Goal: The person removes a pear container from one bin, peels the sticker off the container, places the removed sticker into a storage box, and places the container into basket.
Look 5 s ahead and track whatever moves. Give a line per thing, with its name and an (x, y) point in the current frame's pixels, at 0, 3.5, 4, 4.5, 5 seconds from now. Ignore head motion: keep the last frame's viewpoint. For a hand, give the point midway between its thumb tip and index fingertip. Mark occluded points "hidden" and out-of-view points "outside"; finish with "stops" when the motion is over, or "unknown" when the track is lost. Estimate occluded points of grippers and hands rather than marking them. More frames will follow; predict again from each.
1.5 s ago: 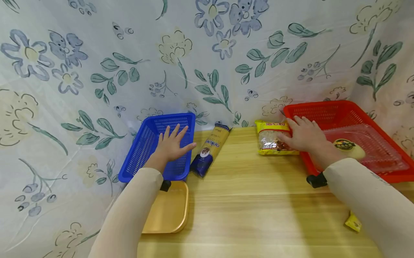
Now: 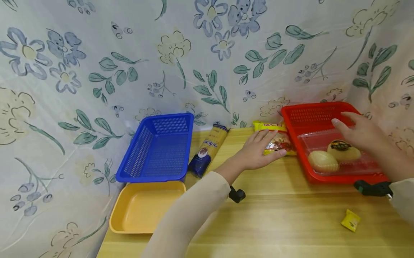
clear plastic container of pears: (343, 152) (352, 131) (345, 126) (334, 126) (315, 131)
black and yellow sticker: (340, 145) (352, 123) (349, 116) (336, 118) (314, 124)
left hand: (286, 141) (335, 132) (325, 122) (312, 122) (289, 129)
right hand: (347, 116) (406, 116) (403, 110) (390, 110) (363, 118)

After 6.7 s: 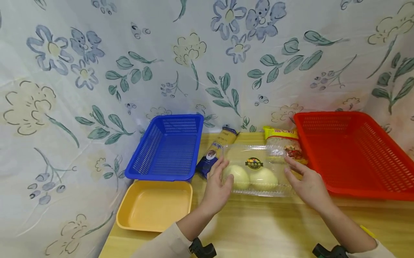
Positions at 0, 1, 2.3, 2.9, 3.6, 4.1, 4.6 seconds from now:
clear plastic container of pears: (256, 171) (246, 185) (253, 188) stops
black and yellow sticker: (254, 163) (247, 177) (249, 180) stops
left hand: (234, 169) (228, 180) (252, 172) (258, 181) stops
right hand: (288, 163) (280, 178) (262, 161) stops

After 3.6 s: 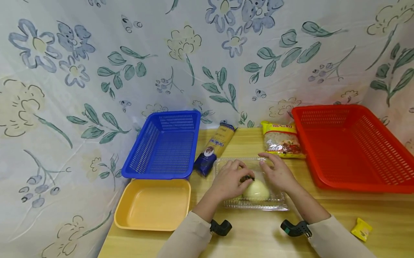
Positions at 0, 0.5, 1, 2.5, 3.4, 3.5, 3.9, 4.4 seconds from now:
left hand: (257, 179) (256, 180) (256, 178) (251, 176) stops

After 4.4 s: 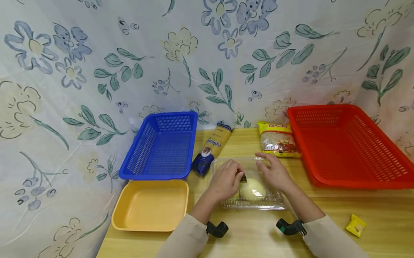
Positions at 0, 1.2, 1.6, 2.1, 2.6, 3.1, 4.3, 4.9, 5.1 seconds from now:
black and yellow sticker: (243, 178) (239, 171) (237, 168) (241, 167) (233, 169) (213, 179) (175, 202) stops
left hand: (246, 173) (240, 168) (239, 164) (240, 163) (233, 165) (212, 174) (175, 196) stops

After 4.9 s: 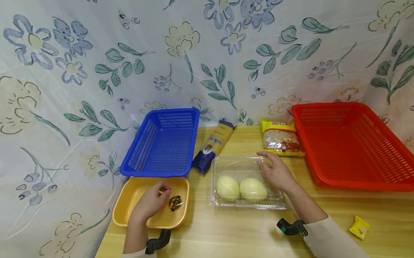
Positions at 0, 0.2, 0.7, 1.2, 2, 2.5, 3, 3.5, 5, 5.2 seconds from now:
clear plastic container of pears: (247, 183) (247, 183) (247, 183) (247, 183) (246, 182) (245, 182) (245, 182) (245, 180) (190, 151) (178, 150)
left hand: (173, 191) (176, 192) (207, 182) (226, 167) (220, 170) (218, 172) (219, 173) (218, 172) (158, 145) (149, 143)
right hand: (261, 157) (261, 158) (261, 157) (262, 157) (276, 165) unknown

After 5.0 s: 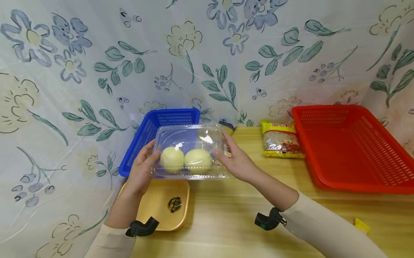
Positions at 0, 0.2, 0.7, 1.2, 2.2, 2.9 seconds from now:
clear plastic container of pears: (191, 152) (179, 151) (164, 150) (158, 150) (163, 149) hidden
left hand: (159, 146) (149, 144) (134, 142) (130, 141) (134, 144) unknown
right hand: (222, 139) (210, 139) (192, 141) (184, 143) (184, 143) unknown

